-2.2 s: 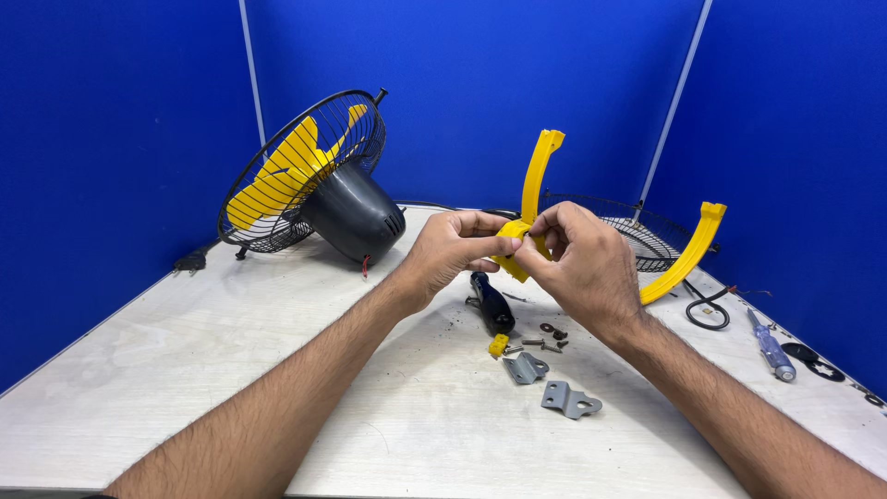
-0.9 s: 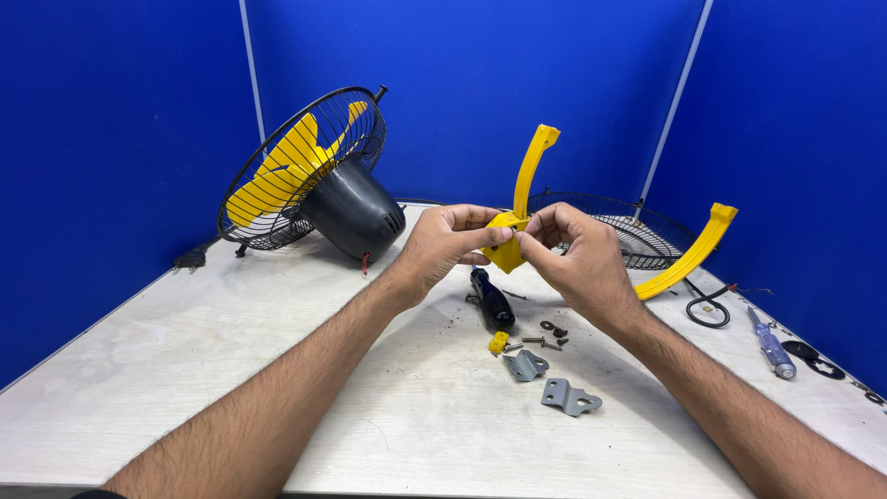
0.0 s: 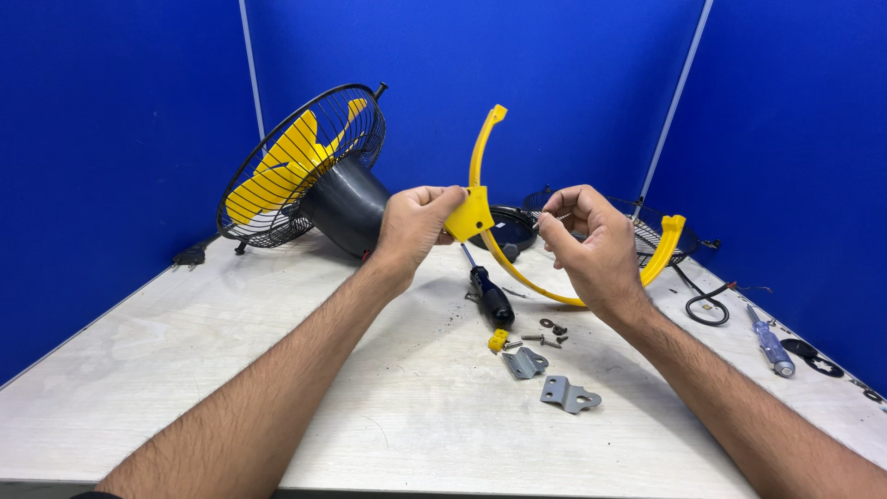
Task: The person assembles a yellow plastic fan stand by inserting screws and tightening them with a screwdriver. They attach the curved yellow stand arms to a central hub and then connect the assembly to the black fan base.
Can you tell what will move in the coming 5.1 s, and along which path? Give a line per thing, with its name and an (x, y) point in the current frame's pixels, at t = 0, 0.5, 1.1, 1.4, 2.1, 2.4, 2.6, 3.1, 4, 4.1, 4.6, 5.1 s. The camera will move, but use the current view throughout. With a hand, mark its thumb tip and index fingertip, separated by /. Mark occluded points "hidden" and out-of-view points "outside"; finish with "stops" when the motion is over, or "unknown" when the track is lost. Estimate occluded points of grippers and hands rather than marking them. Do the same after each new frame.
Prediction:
yellow curved fan stand with hub: (470, 215) (427, 193) (440, 194) (444, 199) (446, 202) (446, 203) (447, 204) (446, 204) stops
black-handled screwdriver: (491, 297) (491, 297) (491, 297) (499, 289) (494, 286) (498, 287) (510, 302) stops
small metal screw: (560, 218) (549, 256) (537, 300) stops
small metal screw: (513, 344) (513, 344) (513, 344) (513, 344) (513, 344) (513, 344) (513, 344) (513, 344) (513, 344) (513, 344) (510, 343) (514, 282)
small dark metal screw: (471, 297) (471, 297) (471, 297) (471, 297) (472, 298) (483, 303) (488, 308) stops
left hand: (460, 193)/(462, 205) (410, 175)/(415, 189) (429, 183)/(425, 188) (439, 194)/(433, 192) (443, 201)/(435, 194) (443, 200)/(435, 194) (443, 201)/(435, 195) (442, 201)/(434, 194) (440, 202)/(431, 195) (440, 202)/(431, 195) (440, 201)/(431, 195) (431, 196)/(424, 197)
right hand: (544, 218)/(547, 215) (532, 259)/(529, 253) (502, 286)/(497, 278) (491, 307)/(478, 285) (476, 312)/(467, 298) (482, 310)/(474, 287) (502, 284)/(497, 275) (536, 283)/(545, 289) (520, 309)/(523, 308) (521, 304)/(524, 304) (519, 346)/(515, 339) (509, 296)/(506, 294)

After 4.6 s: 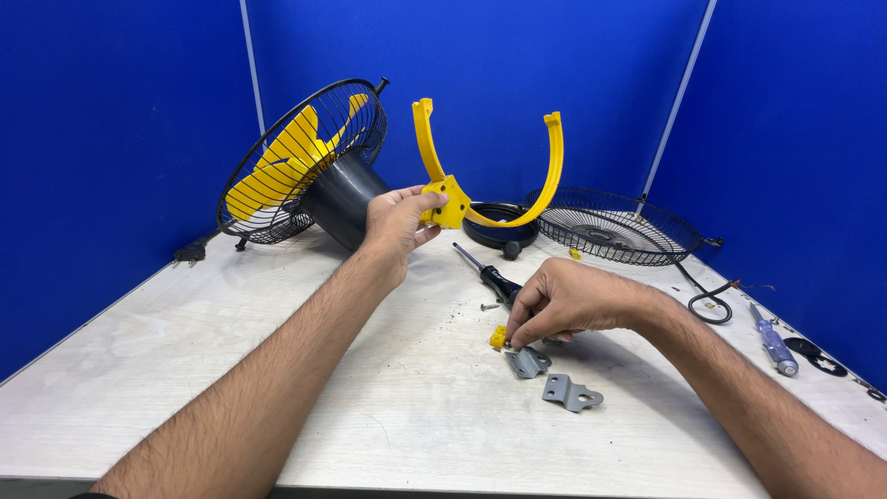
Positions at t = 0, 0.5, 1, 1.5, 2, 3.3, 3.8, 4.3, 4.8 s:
yellow curved fan stand with hub: (446, 202) (442, 199) (448, 191) (487, 212) (507, 217) (518, 221) (523, 220) (517, 222) (468, 178)
small metal screw: (511, 342) (515, 281) (503, 260) (516, 229) (511, 225) (510, 228) hidden hidden hidden
left hand: (442, 200)/(433, 193) (433, 195)/(426, 196) (434, 184)/(428, 191) (474, 203)/(469, 206) (500, 207)/(492, 206) (506, 208)/(498, 209) (508, 215)/(501, 208) (508, 241)/(497, 221) (451, 186)/(448, 185)
right hand: (521, 345)/(517, 338) (510, 295)/(508, 293) (510, 269)/(498, 251) (524, 234)/(522, 223) (525, 232)/(524, 222) (519, 233)/(546, 192) (524, 232)/(523, 203) (542, 225)/(535, 199) (511, 271)/(512, 264)

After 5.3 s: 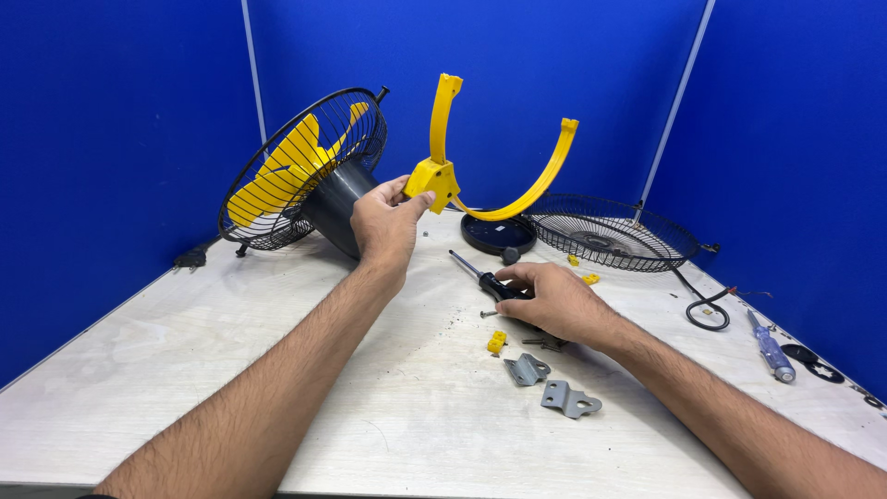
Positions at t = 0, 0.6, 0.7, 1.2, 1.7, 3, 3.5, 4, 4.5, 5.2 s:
black-handled screwdriver: (507, 291) (523, 262) (526, 263) (519, 263) (521, 263) (525, 270) (534, 281) (546, 292) (547, 297) (548, 300)
left hand: (427, 198)/(408, 181) (417, 203)/(395, 191) (420, 204)/(404, 192) (422, 209)/(409, 192) (425, 210)/(407, 191) (432, 211)/(414, 191) (435, 217)/(412, 198) (436, 220)/(415, 201) (443, 218)/(419, 200) (444, 216)/(423, 197)
right hand: (504, 310)/(503, 279) (527, 256)/(516, 250) (520, 254)/(514, 249) (514, 258)/(508, 248) (516, 258)/(510, 248) (514, 264)/(518, 268) (509, 266)/(517, 272) (511, 264)/(516, 284) (511, 260)/(508, 288) (504, 270)/(515, 282)

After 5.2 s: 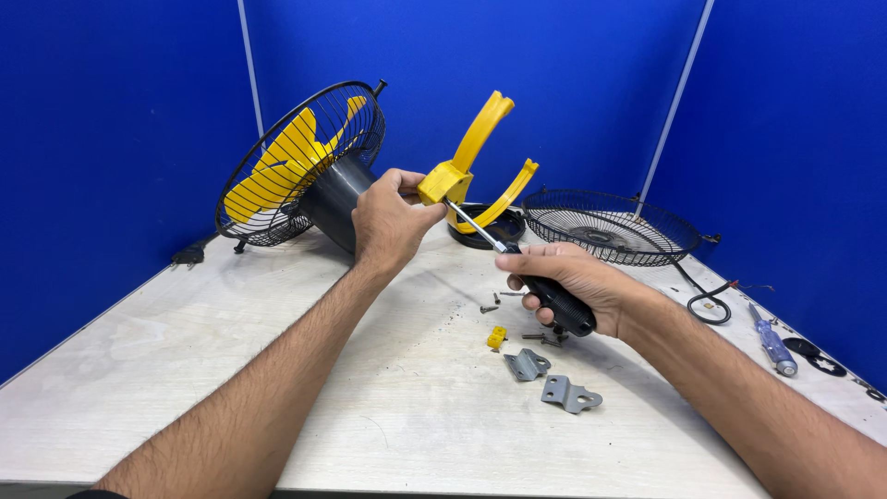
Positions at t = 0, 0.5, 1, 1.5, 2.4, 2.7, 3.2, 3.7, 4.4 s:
black-handled screwdriver: (547, 290) (548, 289) (543, 291) (526, 258) (541, 290) (542, 289) (544, 293) (537, 289) (537, 287)
right hand: (503, 261)/(514, 273) (498, 263)/(510, 277) (504, 256)/(501, 279) (506, 268)/(517, 271) (499, 266)/(510, 267) (510, 243)/(495, 270) (507, 255)/(498, 274) (493, 275)/(502, 270) (497, 262)/(502, 266)

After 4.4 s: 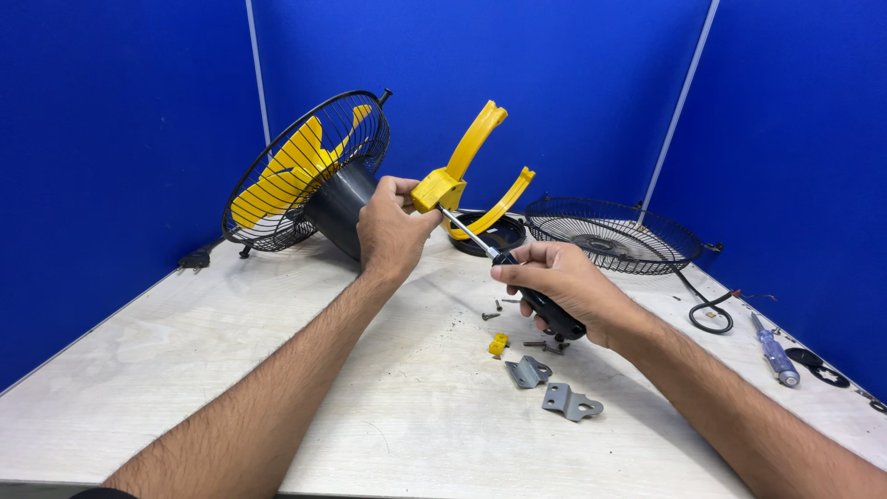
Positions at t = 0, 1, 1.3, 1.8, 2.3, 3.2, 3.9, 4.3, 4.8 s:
black-handled screwdriver: (539, 298) (542, 298) (541, 294) (544, 293) (521, 269) (539, 301) stops
right hand: (499, 273)/(504, 276) (504, 265)/(501, 287) (504, 274)/(514, 270) (512, 255)/(498, 278) (507, 278)/(513, 278) (497, 273)/(507, 268) (503, 268)/(505, 285) stops

